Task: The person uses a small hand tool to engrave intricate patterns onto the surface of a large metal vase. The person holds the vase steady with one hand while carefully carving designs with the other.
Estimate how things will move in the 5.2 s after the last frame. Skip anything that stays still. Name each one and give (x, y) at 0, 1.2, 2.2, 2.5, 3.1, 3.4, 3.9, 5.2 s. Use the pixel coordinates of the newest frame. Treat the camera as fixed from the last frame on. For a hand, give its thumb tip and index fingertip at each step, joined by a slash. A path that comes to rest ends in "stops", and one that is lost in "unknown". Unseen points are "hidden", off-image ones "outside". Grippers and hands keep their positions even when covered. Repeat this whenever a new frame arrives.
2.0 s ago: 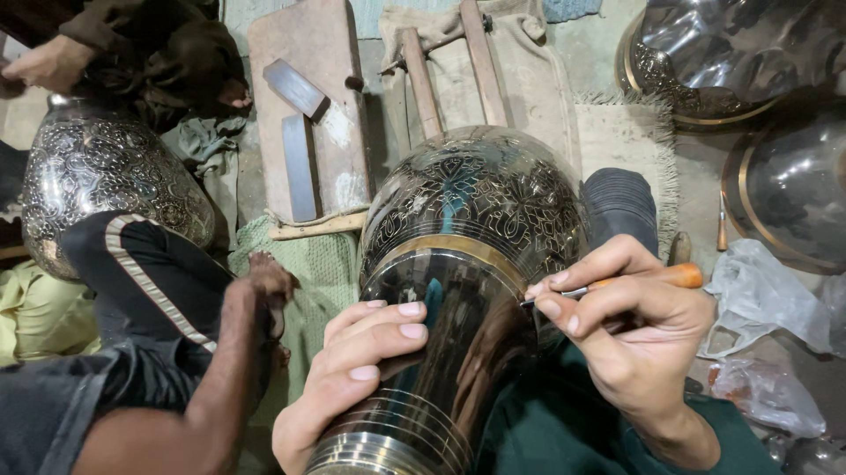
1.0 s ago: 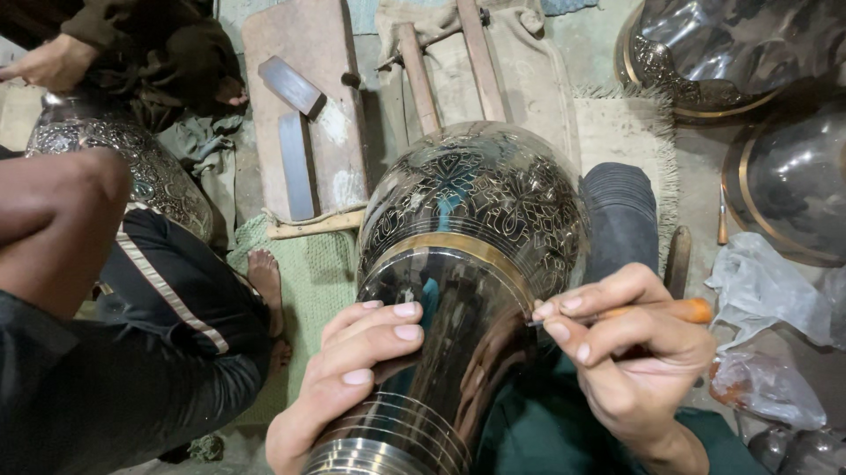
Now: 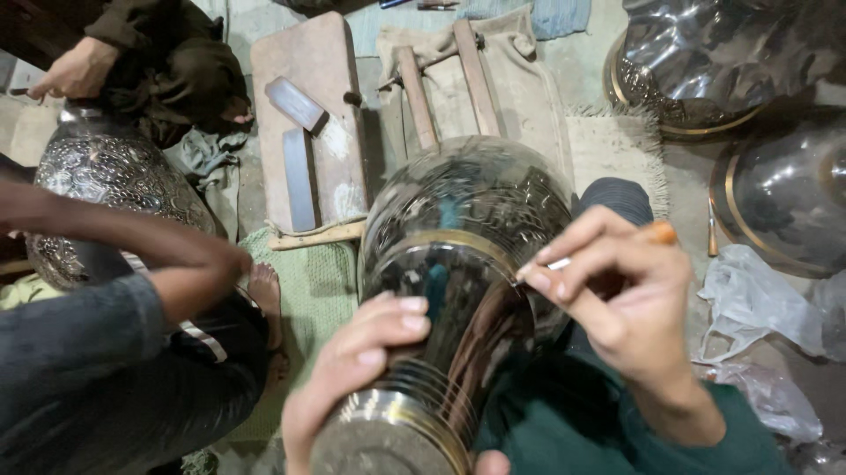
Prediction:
orange-handled engraving tool: (598, 255) (592, 258) (607, 300) (611, 319) (615, 335) (614, 322) (592, 254) (618, 321)
left hand: (515, 455)/(370, 353) (380, 426)/(359, 364) (374, 426)/(343, 363) (361, 428)/(345, 361) (366, 420)/(364, 356) (365, 434)/(355, 358) (488, 470)/(326, 370) (482, 469)/(324, 366)
right hand: (536, 275)/(556, 293) (533, 279)/(555, 302) (545, 305)/(563, 331) (547, 321)/(567, 352) (547, 334)/(568, 367) (549, 319)/(568, 350) (525, 283)/(553, 302) (552, 327)/(575, 360)

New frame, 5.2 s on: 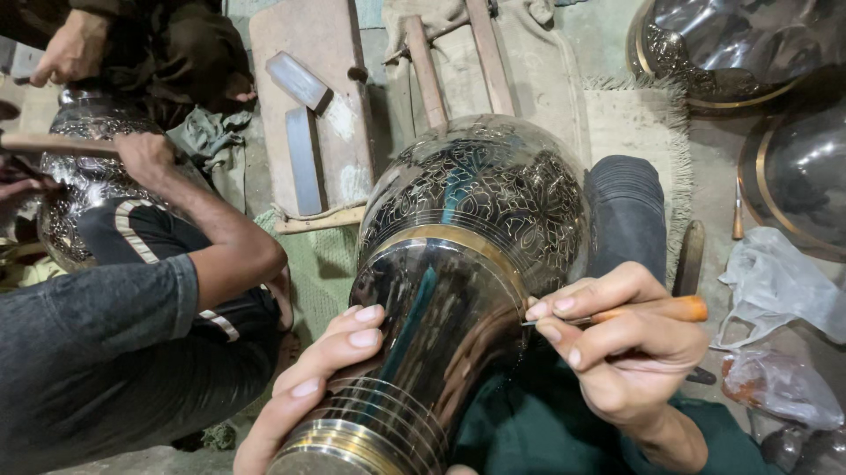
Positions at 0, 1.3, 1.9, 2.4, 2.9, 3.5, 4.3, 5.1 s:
large black engraved metal vase: (443, 277) (415, 310) (389, 327) (405, 298) (406, 288) (415, 270) (406, 263) (400, 267)
orange-handled engraving tool: (615, 315) (647, 301) (624, 177) (660, 207) (580, 214) (353, 193) (462, 178) (458, 178)
left hand: (472, 469)/(307, 368) (460, 376)/(314, 324) outside/(340, 324) (436, 400)/(359, 287) (415, 326)/(352, 299) (393, 313)/(348, 313) (394, 305)/(346, 309) (397, 318)/(350, 322)
right hand: (547, 322)/(570, 356) (592, 310)/(606, 302) (564, 178)/(562, 156) (620, 222)/(626, 170) (533, 245)/(528, 214) (347, 270)/(339, 240) (457, 194)/(425, 104) (451, 229)/(428, 201)

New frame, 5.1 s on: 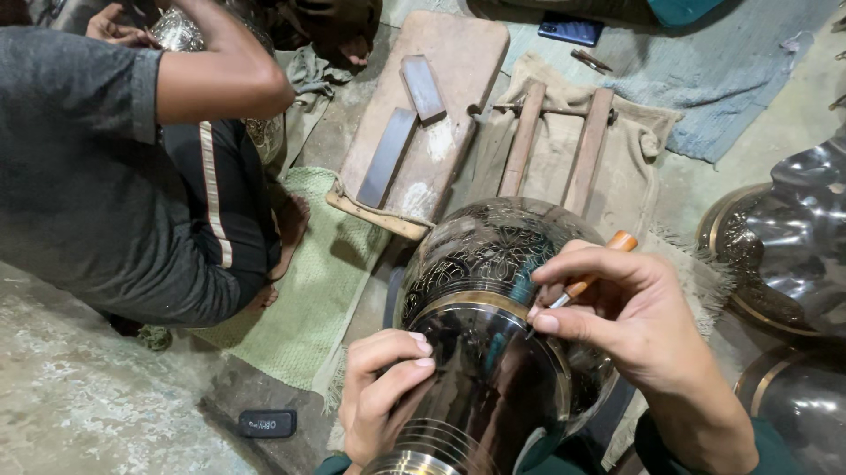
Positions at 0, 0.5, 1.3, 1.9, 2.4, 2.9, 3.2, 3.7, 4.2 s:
large black engraved metal vase: (489, 332) (488, 330) (489, 333) (489, 333) (495, 335) (497, 337) (498, 339) (498, 344) (514, 347)
orange-handled engraving tool: (582, 284) (582, 292) (585, 301) (595, 317) (612, 342) (613, 340) (611, 350) (620, 381) (627, 401)
left hand: (453, 371)/(422, 360) (458, 393)/(420, 364) (451, 382)/(414, 360) (449, 390)/(413, 361) (448, 390)/(414, 367) (447, 400)/(414, 366) (444, 403)/(415, 360) (442, 429)/(404, 358) outside/(404, 361)
right hand: (545, 321)/(538, 283) (545, 322)/(574, 326) (543, 328)/(581, 338) (548, 339)/(590, 357) (562, 361)/(606, 387) (562, 361)/(606, 387) (561, 364)/(601, 395) (566, 392)/(604, 434) (568, 402)/(606, 443)

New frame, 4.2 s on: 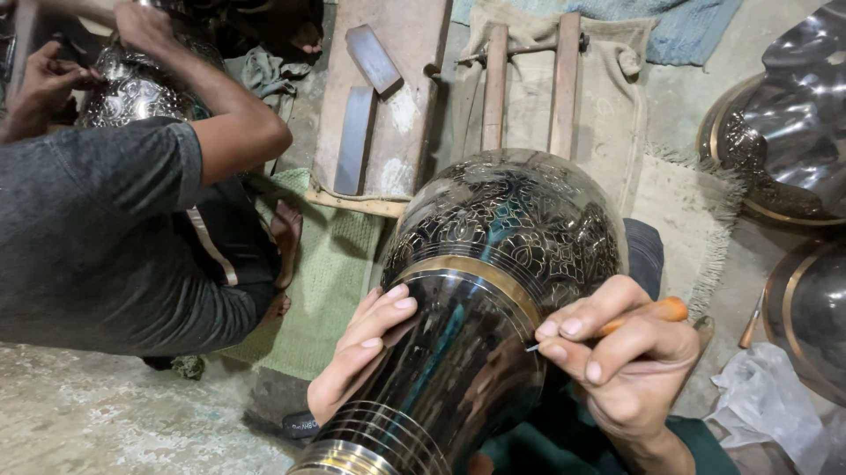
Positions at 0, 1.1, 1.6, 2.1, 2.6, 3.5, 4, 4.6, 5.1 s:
large black engraved metal vase: (469, 301) (448, 325) (437, 296) (457, 283) (458, 280) (462, 282) (465, 289) (469, 292) (475, 295)
orange-handled engraving tool: (608, 327) (584, 255) (533, 219) (574, 247) (587, 258) (603, 277) (612, 295) (614, 308) (622, 327)
left hand: (478, 450)/(358, 341) (496, 417)/(337, 330) (338, 445)/(335, 365) (360, 414)/(353, 365) (363, 407)/(353, 365) (362, 413)/(352, 365) (358, 425)/(357, 369) (359, 424)/(349, 360) (359, 431)/(352, 365)
right hand: (549, 343)/(594, 375) (533, 277)/(577, 298) (496, 260)/(536, 264) (527, 282)/(574, 294) (538, 286)/(581, 306) (549, 298)/(591, 330) (555, 311)/(595, 349) (557, 321)/(593, 355) (561, 340)/(597, 371)

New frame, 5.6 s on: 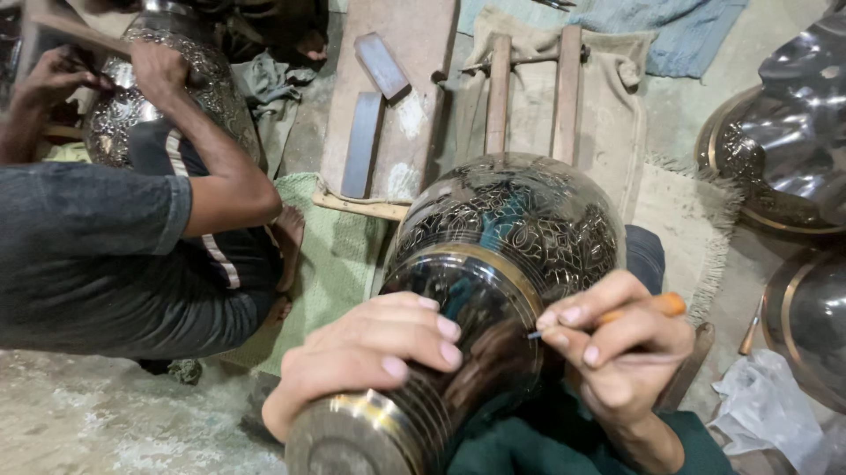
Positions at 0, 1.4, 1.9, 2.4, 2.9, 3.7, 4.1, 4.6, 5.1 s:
orange-handled engraving tool: (607, 318) (594, 274) (604, 300) (609, 313) (614, 323) (552, 227) (565, 239) (577, 245) (582, 246)
left hand: (367, 458)/(392, 356) (350, 424)/(346, 354) (358, 421)/(353, 355) (342, 431)/(348, 358) (357, 439)/(353, 362) (470, 411)/(327, 337) (362, 429)/(353, 363) (403, 418)/(349, 346) (448, 436)/(353, 347)
right hand: (556, 331)/(592, 357) (540, 295)/(581, 325) (551, 319)/(593, 351) (554, 327)/(595, 358) (554, 339)/(595, 367) (514, 264)/(550, 270) (523, 270)/(567, 282) (528, 273)/(566, 287) (528, 273)/(569, 289)

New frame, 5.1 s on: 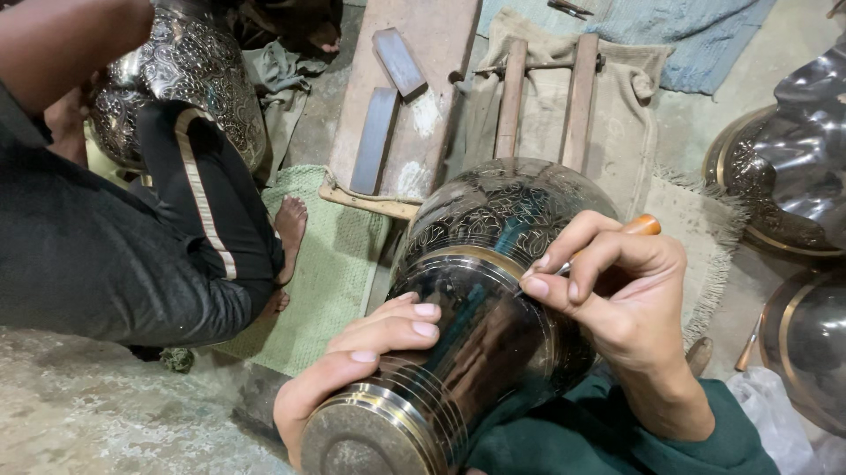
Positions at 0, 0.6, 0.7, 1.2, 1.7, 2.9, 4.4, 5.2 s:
large black engraved metal vase: (471, 301) (469, 301) (469, 302) (469, 302) (470, 299) (465, 317) (465, 301) (470, 301)
orange-handled engraving tool: (588, 257) (603, 280) (606, 286) (607, 293) (620, 320) (601, 251) (585, 247) (600, 263)
left hand: (449, 439)/(359, 345) (366, 437)/(357, 350) (361, 431)/(354, 351) (361, 421)/(354, 350) (360, 424)/(356, 351) (499, 448)/(360, 335) (357, 428)/(352, 348) (356, 434)/(353, 347)
right hand: (533, 281)/(573, 300) (552, 299)/(593, 332) (555, 305)/(595, 338) (551, 309)/(589, 344) (562, 331)/(600, 368) (551, 271)/(584, 294) (534, 274)/(570, 291) (542, 288)/(578, 315)

